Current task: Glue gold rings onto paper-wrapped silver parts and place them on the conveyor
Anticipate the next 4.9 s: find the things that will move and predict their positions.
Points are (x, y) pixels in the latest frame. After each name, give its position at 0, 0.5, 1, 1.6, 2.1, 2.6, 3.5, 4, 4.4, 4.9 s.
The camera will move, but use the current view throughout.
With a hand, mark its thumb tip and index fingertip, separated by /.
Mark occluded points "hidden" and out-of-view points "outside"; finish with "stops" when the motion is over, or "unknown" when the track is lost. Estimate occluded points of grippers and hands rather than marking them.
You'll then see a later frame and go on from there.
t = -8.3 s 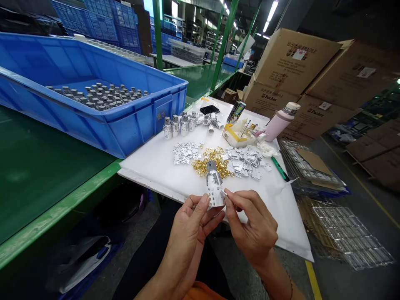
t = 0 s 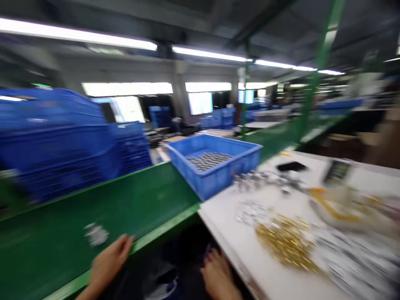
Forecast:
white cylindrical part with gray top: (238, 182) (238, 182) (237, 178) (300, 276) (290, 265) (294, 271) (298, 277) (297, 277) (294, 273) (294, 274)
translucent white glue bottle: hidden outside outside outside outside outside outside outside outside (350, 298)

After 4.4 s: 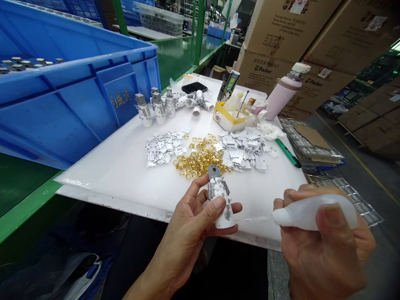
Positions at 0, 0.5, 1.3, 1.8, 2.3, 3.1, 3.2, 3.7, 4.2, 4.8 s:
white cylindrical part with gray top: (219, 197) (220, 198) (219, 198) (214, 196) (207, 194) (205, 196) (205, 195) (208, 192) (209, 194) (216, 203)
translucent white glue bottle: (314, 213) (308, 212) (310, 210) (297, 178) (295, 183) stops
small gold ring: hidden hidden hidden hidden hidden (244, 186) (244, 189) (240, 196) (242, 195) (238, 200)
left hand: (227, 195)/(210, 175) (226, 197)/(210, 174) (225, 196)/(210, 175) (219, 194)/(211, 176) (210, 194)/(197, 175) (209, 194)/(200, 174) (210, 193)/(200, 174) (211, 192)/(201, 175) (212, 193)/(200, 174) (217, 199)/(215, 179)
right hand: (322, 202)/(299, 202) (312, 198)/(293, 200) (324, 196)/(297, 196) (286, 183)/(289, 179) (306, 190)/(313, 182) (246, 188)/(241, 181) (246, 193)/(241, 184) (240, 205)/(239, 192) (246, 196)/(240, 189) (235, 207)/(232, 199)

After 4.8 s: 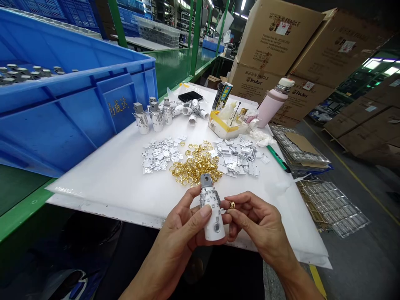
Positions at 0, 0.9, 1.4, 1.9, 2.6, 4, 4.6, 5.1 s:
white cylindrical part with gray top: (211, 208) (207, 203) (205, 199) (204, 198) (200, 196) (185, 195) (194, 193) (188, 197)
small gold ring: (232, 205) (235, 211) (219, 216) (218, 213) (215, 209) (191, 213) (199, 210) (195, 215)
thin metal pick tool: (236, 113) (236, 113) (236, 113) (236, 113) (236, 113) (252, 96) (233, 174) (250, 90)
left hand: (212, 204)/(210, 185) (209, 201)/(204, 183) (211, 205)/(201, 184) (214, 206)/(199, 191) (205, 200)/(194, 182) (200, 207)/(181, 175) (205, 205)/(187, 173) (205, 205)/(180, 176)
right hand: (230, 211)/(227, 204) (236, 218)/(235, 210) (226, 224)/(220, 215) (223, 219)/(219, 215) (219, 214)/(214, 208) (264, 86)/(261, 96) (258, 158)/(254, 160) (255, 84)/(252, 89)

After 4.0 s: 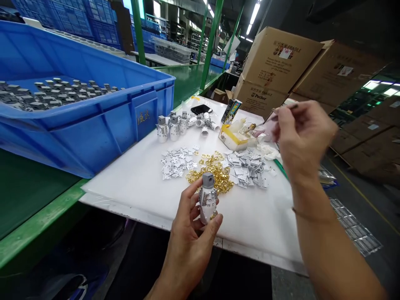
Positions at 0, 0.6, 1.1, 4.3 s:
white cylindrical part with gray top: (208, 200) (215, 199) (211, 201) (232, 213)
small gold ring: (214, 217) (220, 214) (218, 219) (228, 234)
thin metal pick tool: (270, 119) (263, 183) (263, 111) (256, 132)
left hand: (222, 212)/(203, 181) (226, 210)/(208, 180) (228, 210)/(201, 182) (233, 209)/(232, 196)
right hand: (280, 111)/(277, 118) (280, 171)/(276, 172) (267, 105)/(264, 109) (335, 231)/(313, 226)

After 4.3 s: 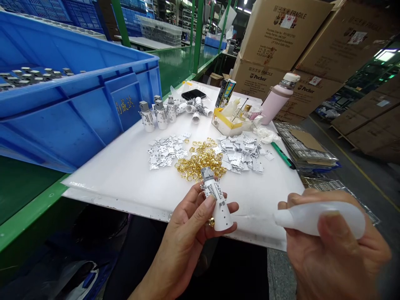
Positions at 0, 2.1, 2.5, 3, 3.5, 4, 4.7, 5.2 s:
translucent white glue bottle: (319, 219) hidden (319, 223) (309, 222) (320, 229) (315, 230) (312, 173) (296, 175)

